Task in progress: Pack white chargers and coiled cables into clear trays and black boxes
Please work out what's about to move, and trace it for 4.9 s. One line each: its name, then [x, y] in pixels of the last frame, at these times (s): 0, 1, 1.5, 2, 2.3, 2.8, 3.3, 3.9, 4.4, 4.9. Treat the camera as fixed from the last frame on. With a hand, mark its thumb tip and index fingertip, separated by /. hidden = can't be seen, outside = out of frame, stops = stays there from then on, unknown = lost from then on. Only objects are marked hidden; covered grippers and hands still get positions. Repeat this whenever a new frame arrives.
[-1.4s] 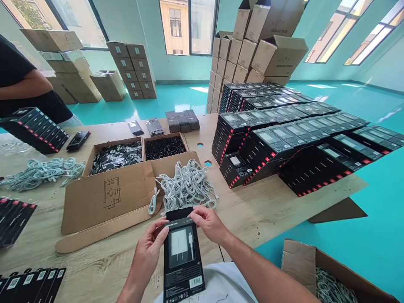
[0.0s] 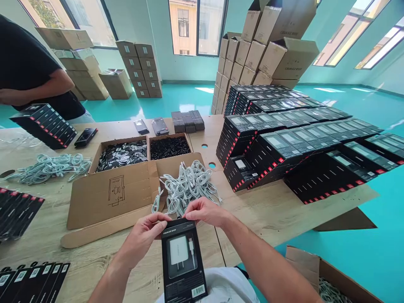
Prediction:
black charger box: [182, 261] outside hidden hidden hidden hidden hidden hidden hidden hidden
black charger box: [243, 167] [243, 167] [243, 167] [239, 168] [240, 168] [174, 222] [176, 227] [176, 239] [163, 244] [131, 259]
left hand: [170, 220]/[172, 225] outside unknown
right hand: [184, 218]/[184, 220] [208, 199]/[206, 188] [242, 183]/[244, 172] [230, 185]/[228, 176] [234, 180]/[242, 168] [175, 251]/[183, 211] [187, 236]/[178, 219] [192, 233]/[184, 220] [175, 239]/[183, 227] [195, 224]/[196, 223]

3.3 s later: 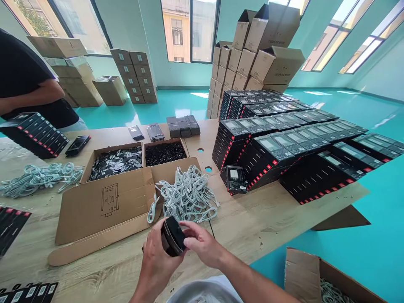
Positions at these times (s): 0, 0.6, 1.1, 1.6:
black charger box: [172, 237] [173, 249] [159, 256] [126, 274]
left hand: [181, 244]/[168, 219] [179, 258]/[177, 229] [171, 253]/[165, 232] [136, 264]/[109, 261]
right hand: [184, 246]/[175, 228] [190, 242]/[182, 228] [173, 249]/[181, 236] [194, 232]/[194, 231]

